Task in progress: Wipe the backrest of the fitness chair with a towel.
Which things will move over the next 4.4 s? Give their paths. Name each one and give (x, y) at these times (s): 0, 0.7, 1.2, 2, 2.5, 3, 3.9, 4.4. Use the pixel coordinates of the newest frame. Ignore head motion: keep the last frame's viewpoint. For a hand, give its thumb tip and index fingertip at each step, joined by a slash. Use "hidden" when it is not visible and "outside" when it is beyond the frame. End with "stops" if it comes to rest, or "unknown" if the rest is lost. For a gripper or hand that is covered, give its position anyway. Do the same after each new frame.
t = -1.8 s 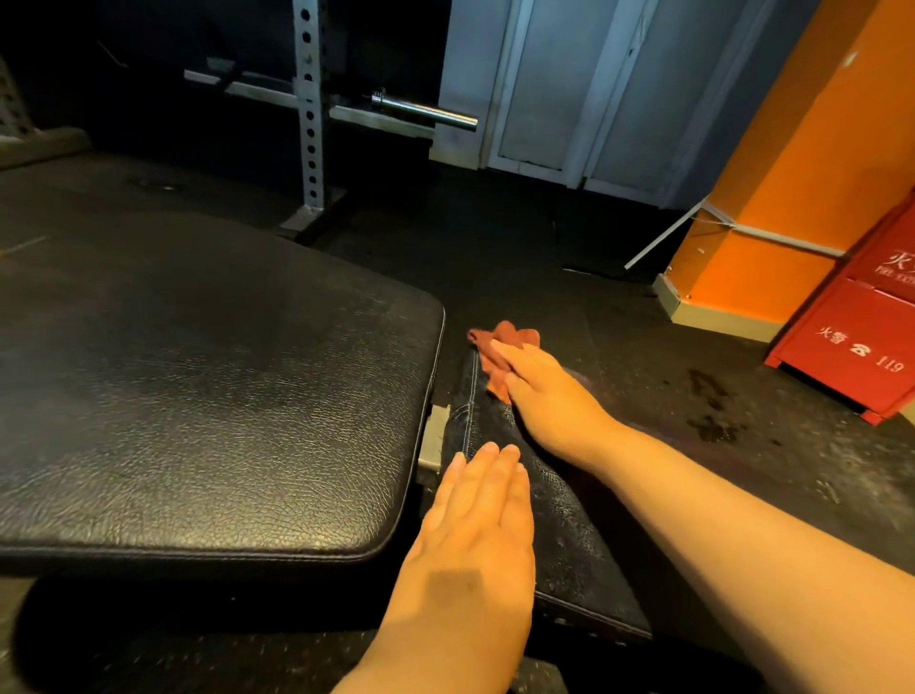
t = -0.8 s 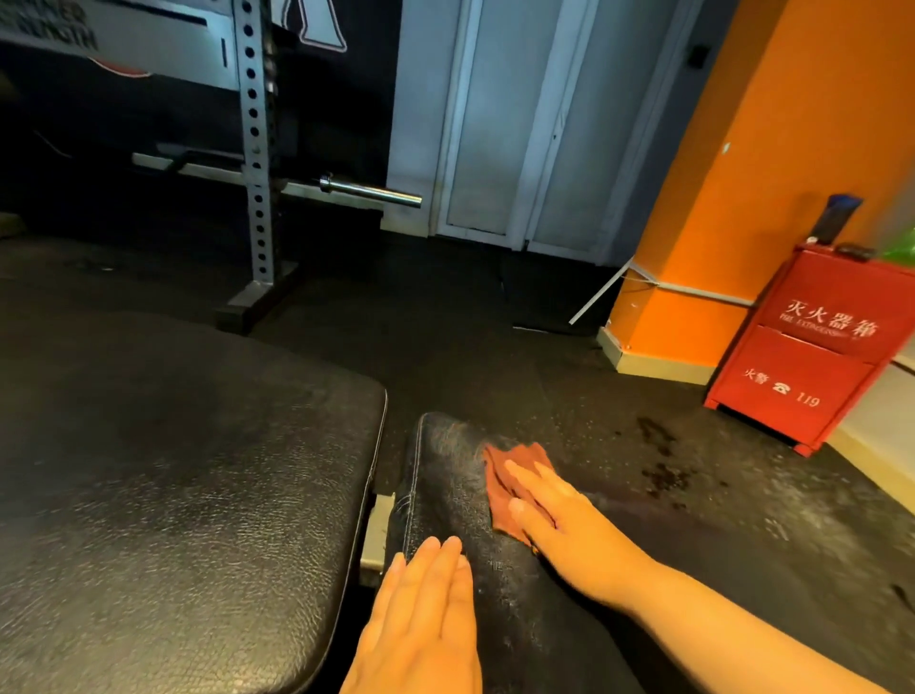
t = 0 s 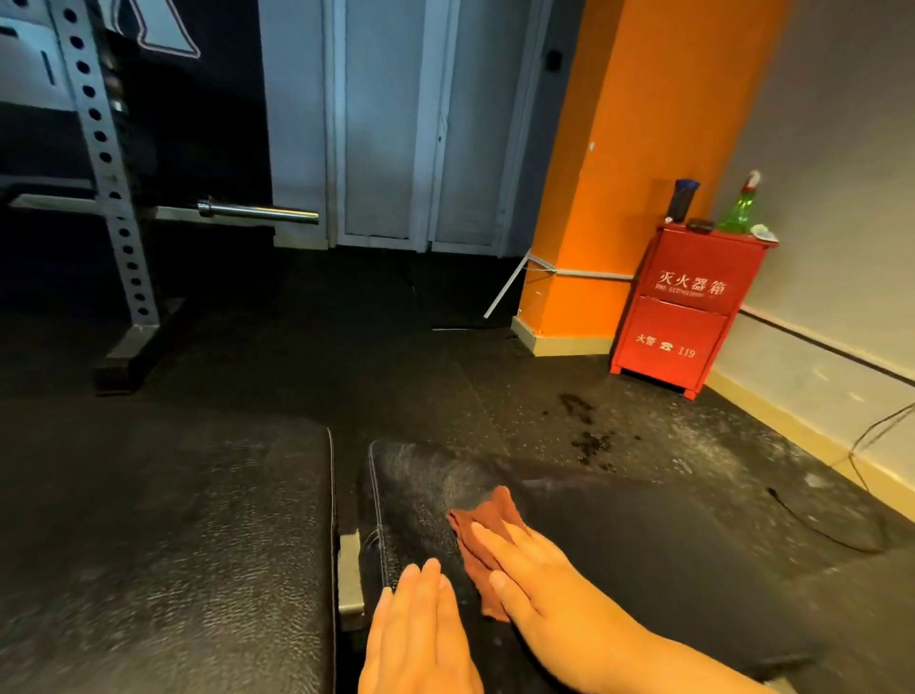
small reddish-orange towel: (486, 539) (497, 546) (524, 589) (489, 569) (509, 508) (519, 498) (484, 536) (457, 576)
left hand: (448, 602)/(425, 593) (446, 632)/(433, 585) (452, 647)/(450, 539) (448, 690)/(442, 581) outside/(433, 593) (477, 633)/(439, 580) (472, 641)/(426, 569) (463, 663)/(423, 576)
right hand: (491, 571)/(470, 520) (492, 578)/(465, 526) (556, 625)/(526, 612) (515, 597)/(476, 552) (518, 520)/(489, 484) (529, 508)/(498, 484) (493, 566)/(460, 524) (477, 633)/(437, 591)

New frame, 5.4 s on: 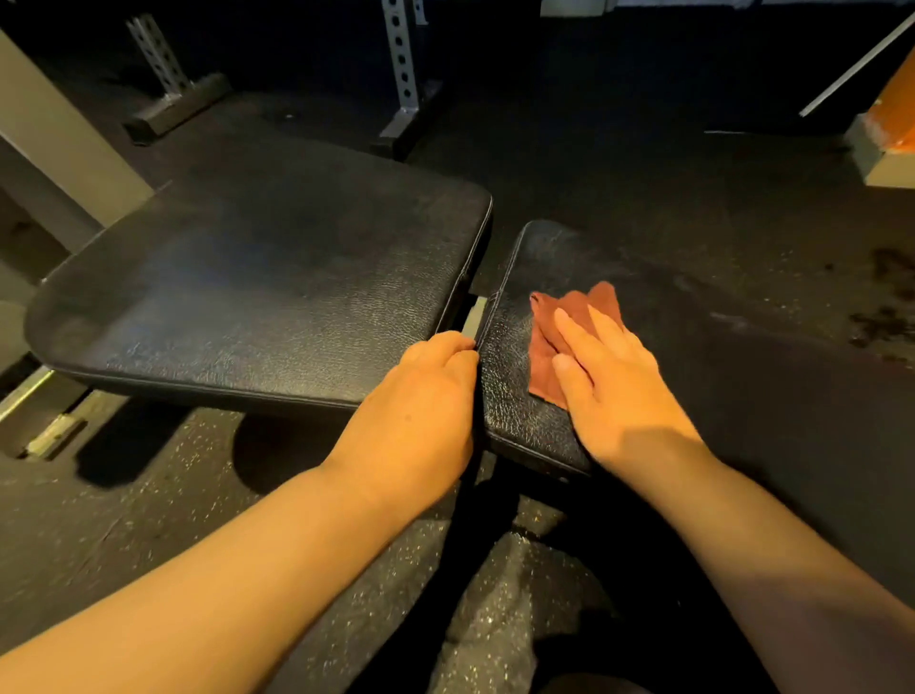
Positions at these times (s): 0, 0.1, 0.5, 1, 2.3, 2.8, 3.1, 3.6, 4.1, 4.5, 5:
small reddish-orange towel: (568, 332) (537, 332) (547, 344) (537, 337) (615, 385) (584, 336) (659, 395) (611, 349) (586, 288) (609, 319) (600, 308)
left hand: (441, 405)/(476, 368) (449, 404)/(474, 369) (458, 397)/(482, 375) (528, 385)/(523, 338) (577, 388)/(605, 359) (532, 346)/(559, 297) (654, 424)/(676, 379) (584, 350)/(610, 334) (558, 308)/(576, 295) (575, 326)/(611, 313) (568, 319)/(601, 310)
right hand: (558, 358)/(549, 317) (522, 364)/(513, 320) (536, 375)/(529, 326) (509, 408)/(491, 342) (679, 394)/(683, 347) (709, 399)/(695, 352) (719, 410)/(694, 363) (709, 409)/(701, 355) (713, 407)/(705, 348) (706, 417)/(691, 354) (711, 415)/(695, 349)

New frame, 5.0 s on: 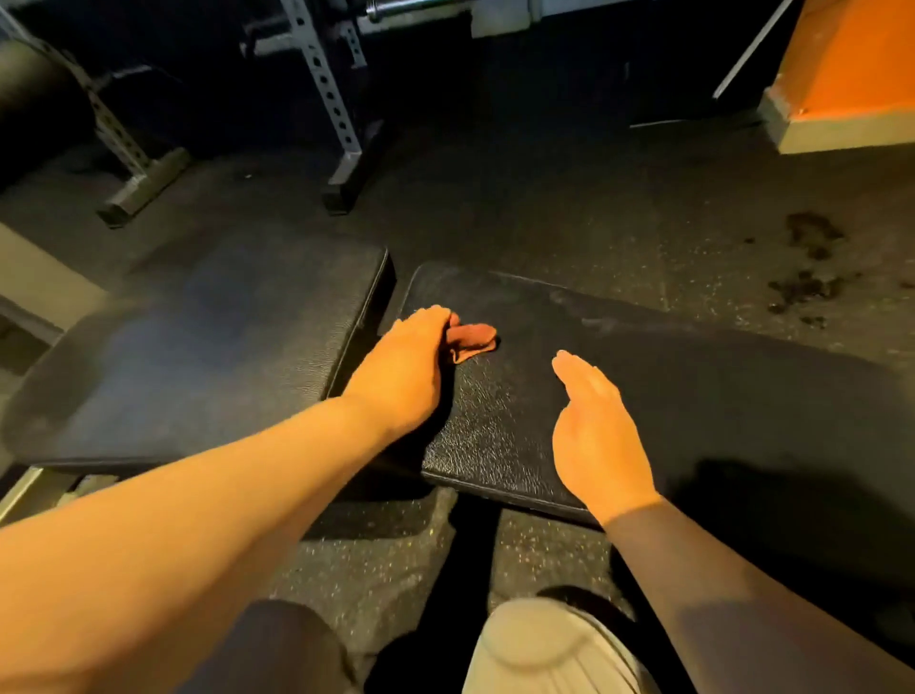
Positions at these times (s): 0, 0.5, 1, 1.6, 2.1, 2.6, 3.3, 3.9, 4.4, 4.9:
small reddish-orange towel: (460, 339) (471, 348) (472, 324) (526, 350) (500, 311) (459, 260) (563, 325) (515, 291) (525, 279) (551, 279)
left hand: (439, 352)/(457, 342) (453, 360)/(466, 358) (462, 348)/(474, 327) (504, 358)/(525, 350) (487, 311)/(500, 302) (452, 281)/(453, 255) (545, 338)/(563, 326) (502, 303)/(504, 298) (511, 297)/(515, 287) (547, 301)/(551, 286)
right hand: (578, 411)/(560, 356) (580, 410)/(561, 360) (573, 407)/(556, 359) (594, 359)/(588, 331) (592, 355)/(590, 324) (593, 356)/(589, 325) (592, 357)/(582, 337) (591, 355)/(590, 325) (610, 354)/(612, 317) (618, 353)/(610, 325)

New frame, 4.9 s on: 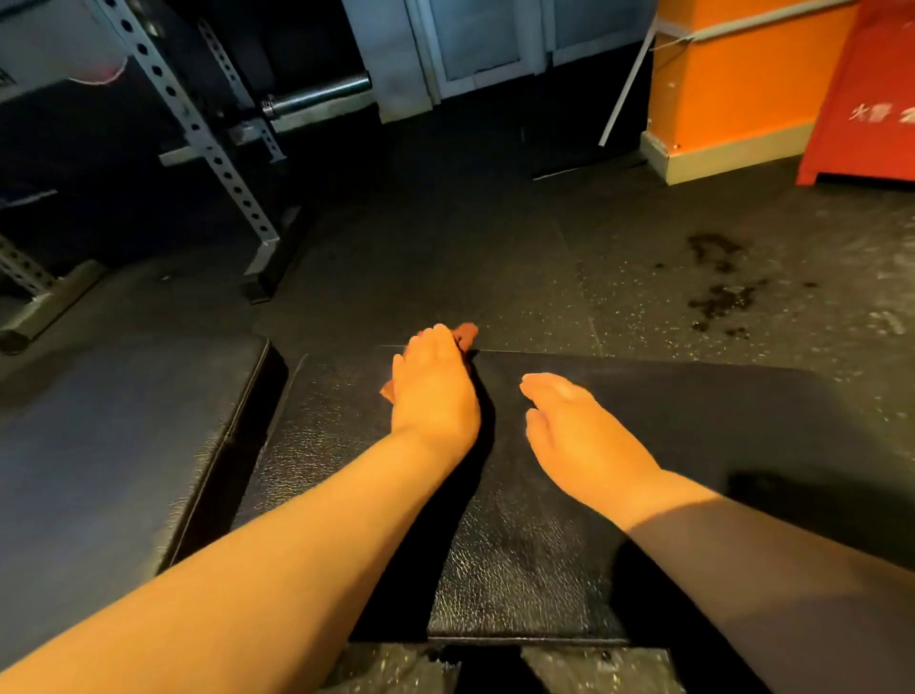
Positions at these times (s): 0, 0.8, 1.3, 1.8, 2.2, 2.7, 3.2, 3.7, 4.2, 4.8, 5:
small reddish-orange towel: (452, 342) (523, 344) (602, 366) (670, 429) (685, 421) (671, 421) (648, 429) (698, 416) (638, 438) (690, 397) (646, 431)
left hand: (452, 368)/(455, 350) (520, 372)/(524, 349) (588, 398)/(616, 370) (637, 444)/(664, 438) (654, 451)/(689, 434) (652, 431)/(669, 420) (599, 406)/(592, 409) (588, 414)/(589, 394) (579, 411)/(590, 409) (558, 406)/(573, 387) (552, 409)/(575, 392)
right hand: (537, 412)/(526, 380) (632, 408)/(625, 377) (673, 417)/(661, 381) (708, 432)/(690, 387) (721, 432)/(693, 395) (703, 428)/(675, 394) (668, 384)/(672, 377) (750, 357)/(734, 376) (605, 427)/(592, 378) (683, 384)/(670, 380) (595, 424)/(578, 385)

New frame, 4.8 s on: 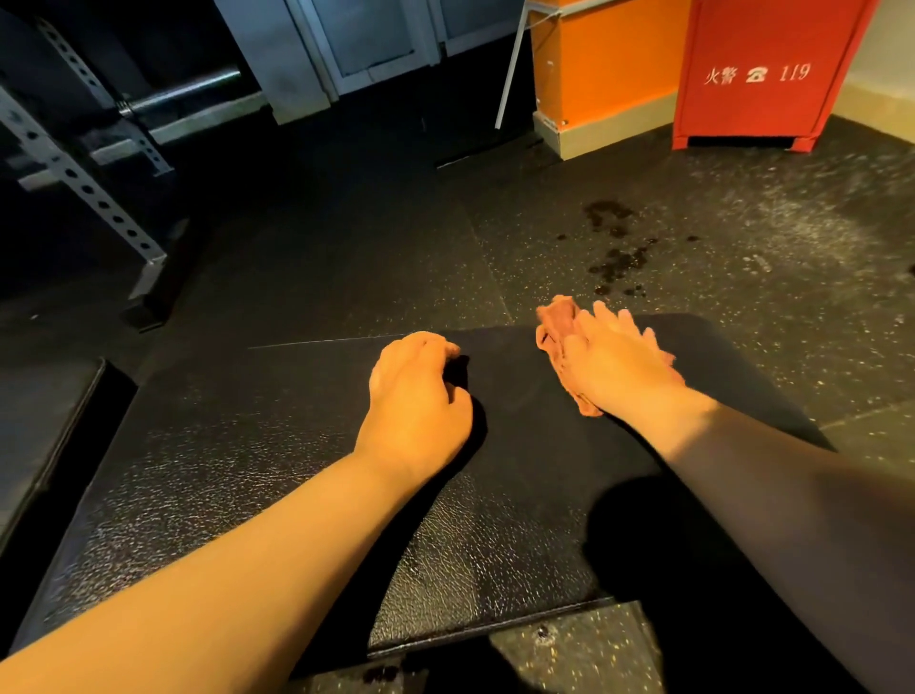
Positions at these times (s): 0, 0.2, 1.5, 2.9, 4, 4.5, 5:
small reddish-orange towel: (579, 355) (531, 395) (557, 465) (469, 484) (414, 489) (379, 591) (398, 520)
left hand: (443, 384)/(458, 362) (436, 388)/(459, 366) (435, 393)/(461, 382) (327, 513)/(336, 449) (260, 520)/(294, 443) (261, 526)/(290, 450) (225, 535)/(275, 446)
right hand: (570, 343)/(560, 341) (477, 396)/(461, 358) (532, 470)/(498, 434) (484, 500)/(469, 455) (391, 499)/(372, 454) (368, 622)/(347, 560) (396, 536)/(375, 494)

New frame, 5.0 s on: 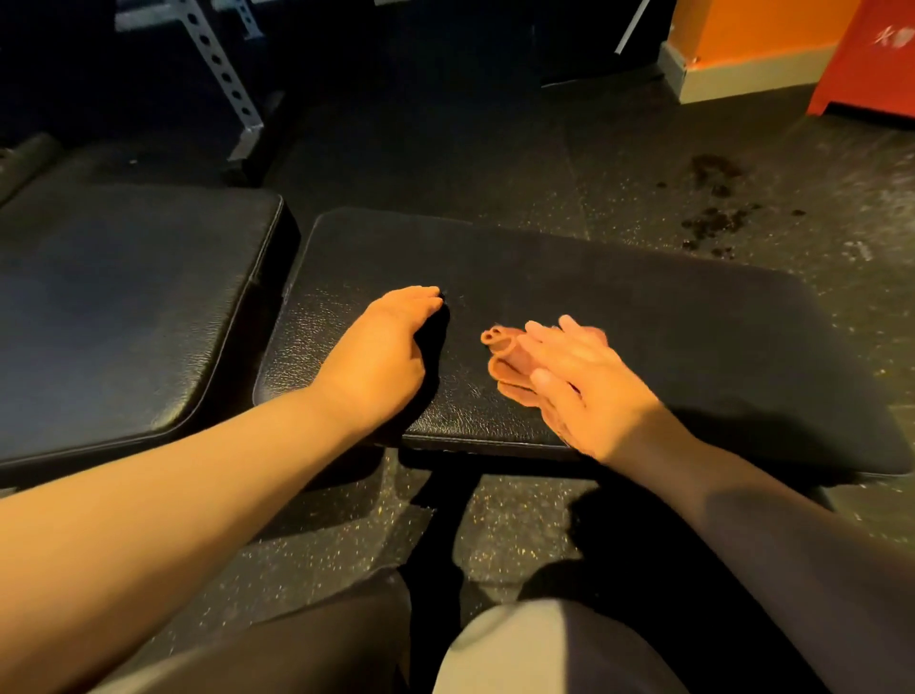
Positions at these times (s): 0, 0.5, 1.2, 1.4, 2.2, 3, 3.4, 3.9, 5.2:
small reddish-orange towel: (526, 365) (536, 343) (566, 306) (543, 272) (585, 253) (540, 266) (469, 307) (450, 257) (341, 220)
left hand: (392, 345)/(432, 291) (415, 331)/(439, 295) (419, 307)/(430, 280) (418, 304)/(429, 284) (421, 298)/(433, 268) (369, 320)/(392, 275) (338, 342)/(357, 291) (336, 332)/(352, 283) (282, 342)/(293, 299)
right hand: (530, 372)/(504, 345) (521, 351)/(509, 314) (564, 319)/(542, 297) (535, 287)/(523, 254) (558, 256)/(545, 240) (535, 266)/(512, 254) (485, 307)/(464, 290) (449, 252)/(443, 240) (349, 217)/(344, 234)

